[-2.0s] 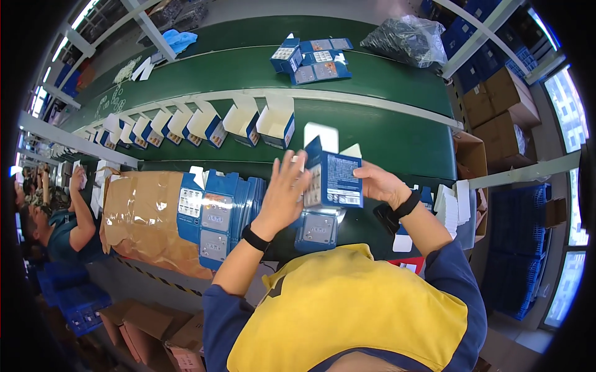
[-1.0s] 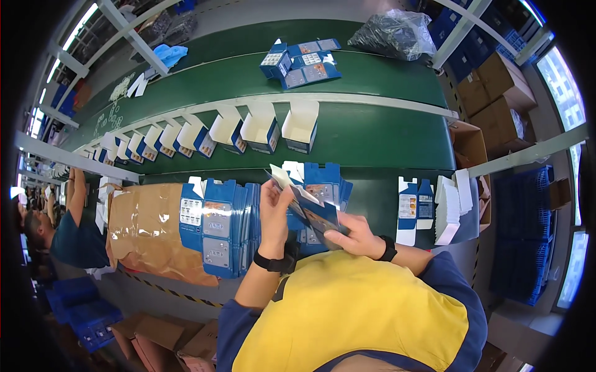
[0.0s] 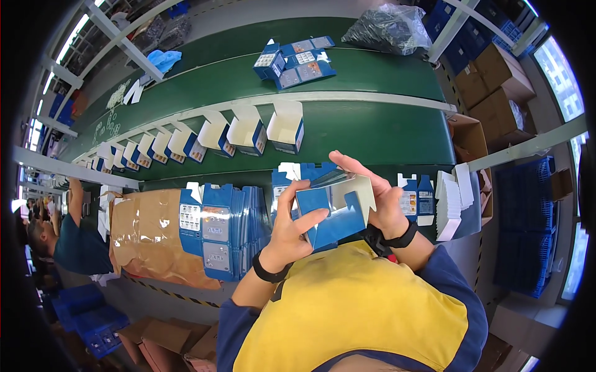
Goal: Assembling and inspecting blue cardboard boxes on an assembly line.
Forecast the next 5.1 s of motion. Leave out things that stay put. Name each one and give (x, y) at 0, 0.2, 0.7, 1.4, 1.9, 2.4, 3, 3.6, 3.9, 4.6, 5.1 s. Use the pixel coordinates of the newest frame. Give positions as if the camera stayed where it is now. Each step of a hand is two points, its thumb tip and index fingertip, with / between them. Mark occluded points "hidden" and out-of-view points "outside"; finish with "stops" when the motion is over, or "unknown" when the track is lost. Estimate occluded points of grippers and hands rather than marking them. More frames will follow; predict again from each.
blue cardboard box: (333, 208) (330, 207) (330, 217) (364, 202) (356, 192) (324, 103) (305, 109) stops
blue cardboard box: hidden hidden hidden (294, 195) (294, 195) (294, 195) (340, 188) (391, 184) (396, 188) (404, 194) (392, 198)
left hand: (330, 229)/(324, 206) (330, 229)/(323, 199) (326, 231)/(321, 206) (360, 256)/(331, 188) (361, 234)/(327, 159) (315, 187)/(295, 165) (320, 185)/(301, 178) (376, 232)/(358, 174) (352, 207)/(333, 166) (371, 217)/(366, 182) (364, 218)/(367, 183)
right hand: (349, 204)/(342, 156) (341, 206)/(333, 167) (332, 206)/(322, 184) (392, 193)/(366, 183) (397, 163)/(371, 165) (328, 121)/(336, 99) (352, 187)/(354, 166) (380, 184)/(385, 123) (392, 224)/(380, 144) (389, 202)/(381, 177) (366, 201)/(360, 169)

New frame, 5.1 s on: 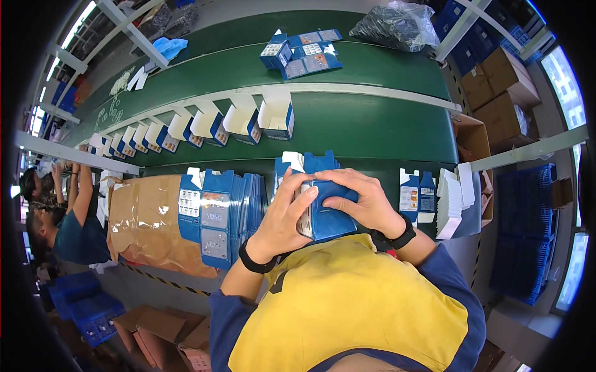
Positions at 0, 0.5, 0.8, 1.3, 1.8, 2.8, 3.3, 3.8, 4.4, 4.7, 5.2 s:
blue cardboard box: (330, 208) (345, 190) (334, 143) (313, 108) stops
blue cardboard box: hidden (291, 186) (291, 186) (330, 176) (336, 182) (397, 164) (398, 161) (390, 166) (399, 170) (394, 171) (393, 169)
left hand: (326, 227)/(320, 191) (353, 218)/(335, 166) (317, 183)/(315, 156) (316, 173)/(304, 163) (329, 145)/(311, 149) (363, 181)/(358, 137) (367, 198)/(380, 170) (374, 203)/(371, 162) (384, 212)/(376, 156) (381, 214)/(374, 159) (396, 210)/(381, 151)
right hand: (327, 209)/(320, 176) (390, 156)/(366, 124) (351, 141)/(338, 133) (355, 154)/(358, 144) (362, 173)/(360, 158) (406, 221)/(389, 129) (404, 171)/(397, 126) (386, 192)/(384, 154) (395, 170)/(387, 132) (408, 142)/(380, 128) (397, 165)/(387, 128)

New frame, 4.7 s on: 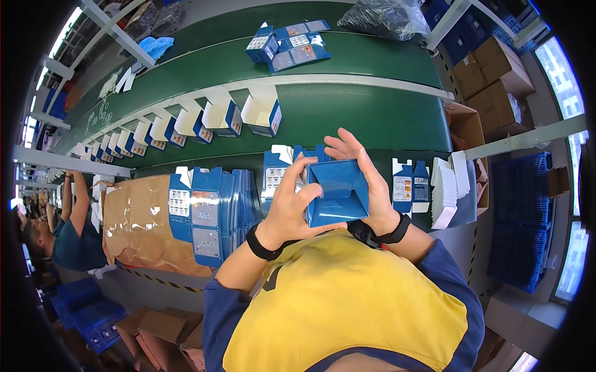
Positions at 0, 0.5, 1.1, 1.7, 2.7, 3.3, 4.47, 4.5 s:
blue cardboard box: (336, 193) (329, 194) (296, 104) (262, 116) stops
blue cardboard box: hidden (281, 186) (281, 186) (292, 196) (325, 169) (315, 204) (308, 205) (307, 206)
left hand: (341, 227)/(323, 172) (355, 225)/(332, 162) (288, 184)/(276, 161) (299, 185)/(279, 174) (327, 210)/(309, 161) (321, 214)/(298, 163) (323, 229)/(308, 189) (322, 230)/(306, 188)
right hand: (369, 149)/(340, 132) (351, 178)/(344, 132) (316, 129)/(314, 100) (333, 179)/(332, 172) (344, 217)/(345, 142) (363, 256)/(345, 146) (317, 206)/(311, 170) (316, 205)/(309, 169)

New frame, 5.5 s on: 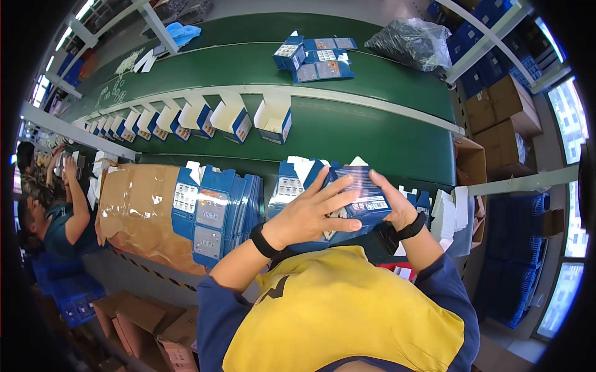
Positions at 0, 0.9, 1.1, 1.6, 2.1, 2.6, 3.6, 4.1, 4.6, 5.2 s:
blue cardboard box: (357, 197) (280, 125) stops
blue cardboard box: (296, 188) (318, 187) (326, 202) (355, 209) (369, 213) (373, 220) (365, 224) (395, 231) (337, 119) (322, 128)
left hand: (332, 215)/(350, 193) (302, 189)/(281, 174) (303, 178)/(296, 165) (332, 235)/(318, 175) (334, 222)/(322, 177) (342, 235)/(352, 210) (340, 244)/(333, 193) (356, 238)/(331, 171) (303, 201)/(288, 171) (304, 191)/(286, 180)
right hand: (375, 170)/(356, 159) (330, 225)/(339, 196) (324, 251)/(340, 197) (355, 253)/(375, 154) (376, 247)/(373, 168) (375, 217)/(363, 178) (337, 215)/(335, 186) (398, 198)/(376, 149) (331, 144)/(348, 115) (334, 214)/(339, 193)

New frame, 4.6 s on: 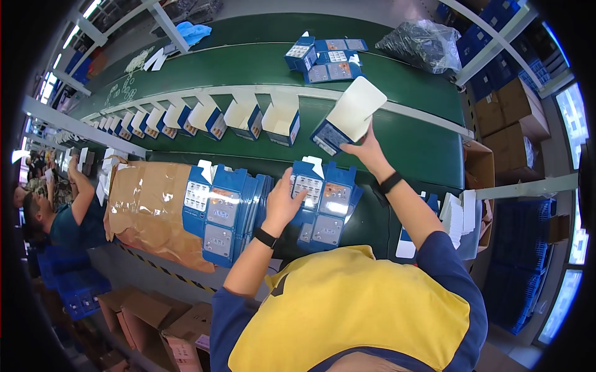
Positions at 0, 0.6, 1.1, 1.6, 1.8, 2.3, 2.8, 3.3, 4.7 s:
blue cardboard box: (346, 119) (331, 128) stops
blue cardboard box: (322, 200) (328, 195) (370, 223) (366, 218) (368, 223) (401, 226) (407, 229) (384, 231) (343, 137)
left hand: (312, 201)/(297, 171) (313, 191)/(295, 180) (319, 183)/(309, 172) (308, 191)/(301, 178) (320, 194)/(312, 176) (344, 233)/(331, 179) (350, 240)/(361, 214) (345, 244)/(351, 214) (321, 196)/(304, 166)
right hand: (341, 145)/(357, 116) (343, 214)/(348, 194) (342, 260)/(346, 195) (340, 257)/(338, 197) (335, 262)/(341, 203) (378, 248)/(383, 167) (381, 217)/(378, 169) (352, 225)/(353, 195) (350, 156)/(358, 132)

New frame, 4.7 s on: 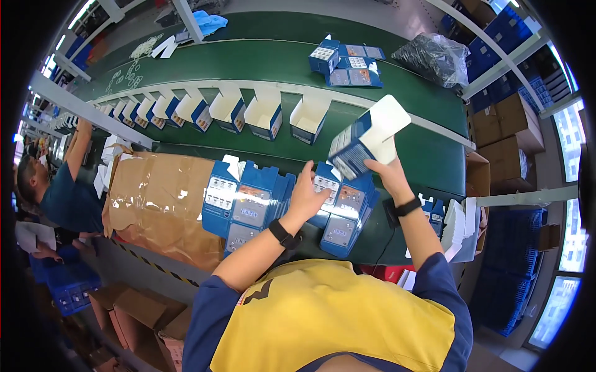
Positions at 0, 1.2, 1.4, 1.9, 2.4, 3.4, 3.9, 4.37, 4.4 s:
blue cardboard box: (366, 141) (346, 127) stops
blue cardboard box: (341, 206) (366, 210) (367, 205) (374, 217) (371, 219) (408, 219) (375, 135) (347, 128) (347, 128)
blue cardboard box: hidden hidden hidden hidden hidden (365, 199) (365, 199) (346, 199) (347, 200)
left hand: (335, 197)/(320, 166) (347, 209)/(344, 179) (358, 252)/(359, 196) (354, 235)/(353, 188) (351, 235)/(367, 214) (386, 238)/(387, 187) (336, 188)/(320, 153) (325, 200)/(309, 178) (326, 200)/(310, 178)
right hand: (368, 159)/(376, 135) (357, 248)/(382, 182) (364, 242)/(394, 168) (373, 228)/(392, 175) (376, 219)/(382, 179) (437, 214)/(418, 161) (372, 152)/(385, 130) (361, 192)/(379, 182) (358, 201)/(372, 191)

